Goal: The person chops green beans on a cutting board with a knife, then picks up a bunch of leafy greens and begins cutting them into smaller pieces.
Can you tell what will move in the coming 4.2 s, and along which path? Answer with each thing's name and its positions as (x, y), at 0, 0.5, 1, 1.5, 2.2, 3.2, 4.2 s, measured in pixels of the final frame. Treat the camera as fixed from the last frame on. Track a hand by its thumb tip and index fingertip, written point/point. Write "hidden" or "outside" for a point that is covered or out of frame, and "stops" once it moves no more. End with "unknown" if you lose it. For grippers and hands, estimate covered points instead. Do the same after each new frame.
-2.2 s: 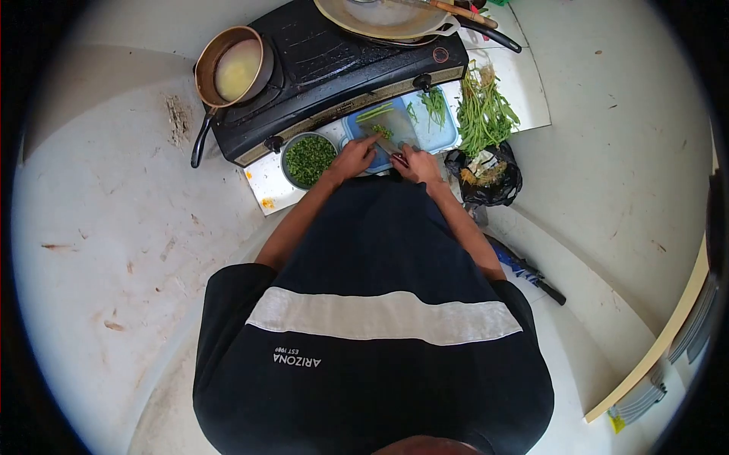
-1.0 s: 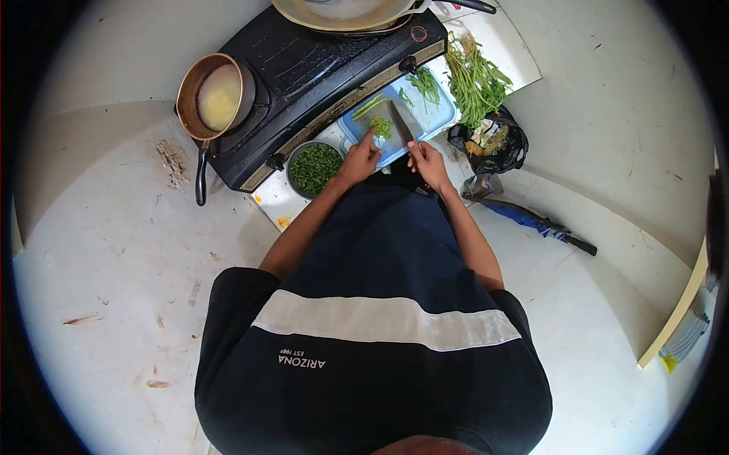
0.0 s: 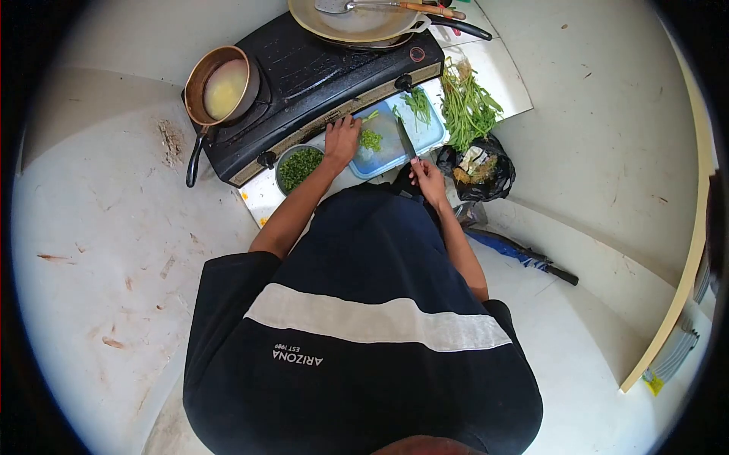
kitchen knife with red handle: (408, 146) (419, 140) (431, 115) (445, 113) (439, 126) (384, 145) (375, 147)
small bunch of green stems: (367, 118) (368, 122) (407, 143) (426, 155) (430, 172) (350, 167) (360, 168)
left hand: (352, 132)/(357, 118) (361, 133)/(358, 127) (398, 154)/(397, 145) (421, 150)/(422, 149) (434, 163)/(433, 161) (353, 166)/(350, 163) (362, 169)/(360, 166)
right hand: (413, 157)/(412, 169) (425, 149)/(425, 161) (421, 130)/(420, 129) (438, 139)/(443, 133) (440, 152)/(439, 145) (400, 142)/(400, 134) (388, 147)/(389, 138)

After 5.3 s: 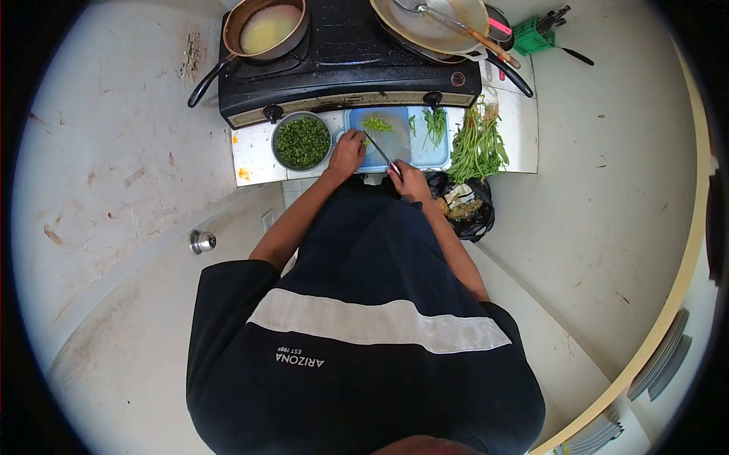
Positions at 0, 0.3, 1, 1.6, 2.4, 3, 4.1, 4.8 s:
kitchen knife with red handle: (383, 155) (381, 156) (382, 158) (372, 143) (378, 153) (379, 157) (373, 145) (373, 148)
right hand: (390, 167)/(397, 166) (388, 169)/(397, 167) (388, 171)/(396, 166) (378, 158)/(387, 156) (385, 166)/(394, 163) (387, 171)/(396, 169) (377, 158)/(386, 156) (377, 161)/(387, 159)

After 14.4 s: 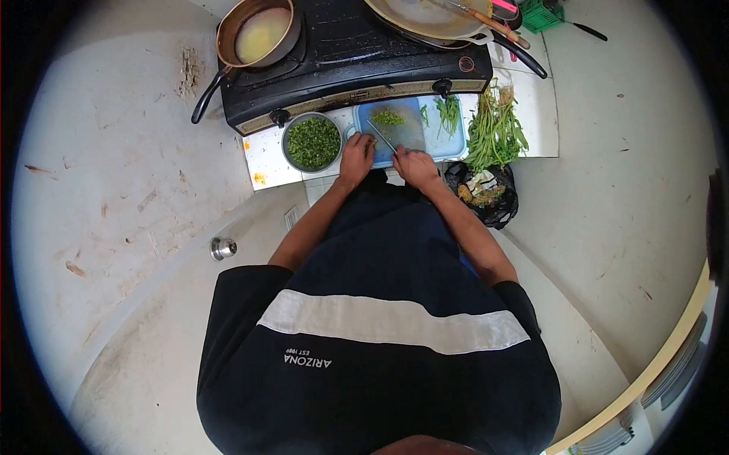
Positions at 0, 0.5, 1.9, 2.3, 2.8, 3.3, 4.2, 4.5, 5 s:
right hand: (393, 155)/(403, 150) (393, 160)/(403, 158) (402, 157)/(410, 149) (398, 157)/(406, 148) (408, 150)/(415, 145) (406, 145)/(413, 141) (398, 153)/(406, 147) (389, 147)/(398, 143) (399, 152)/(407, 148)

